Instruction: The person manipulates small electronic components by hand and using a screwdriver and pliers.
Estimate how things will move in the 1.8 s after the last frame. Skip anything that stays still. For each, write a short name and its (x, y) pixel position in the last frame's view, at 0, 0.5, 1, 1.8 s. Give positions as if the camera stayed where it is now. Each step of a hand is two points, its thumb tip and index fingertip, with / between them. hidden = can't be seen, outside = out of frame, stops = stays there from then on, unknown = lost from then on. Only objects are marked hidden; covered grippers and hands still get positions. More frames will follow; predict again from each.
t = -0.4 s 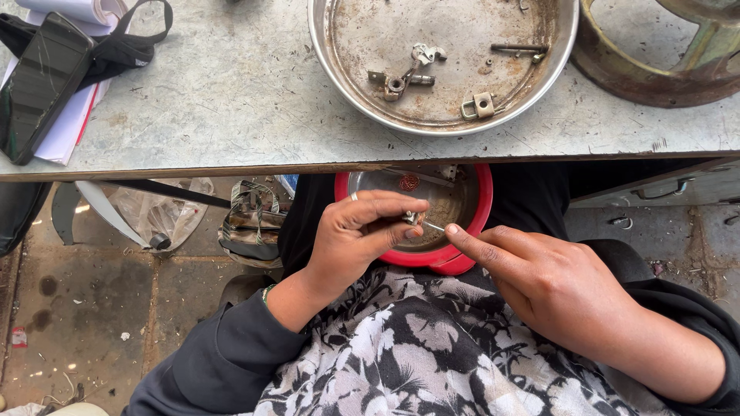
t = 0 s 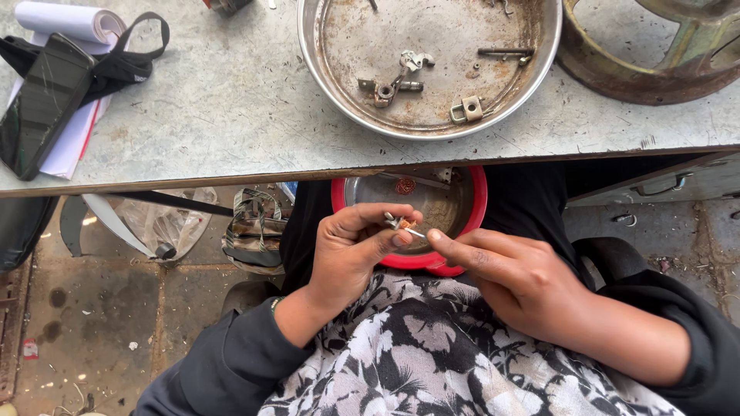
thin metal screwdriver: (420, 235) (429, 241) (420, 238) (441, 227)
right hand: (474, 272)/(430, 233) (487, 281)/(443, 239) (472, 272)/(432, 235) (470, 254)/(447, 219)

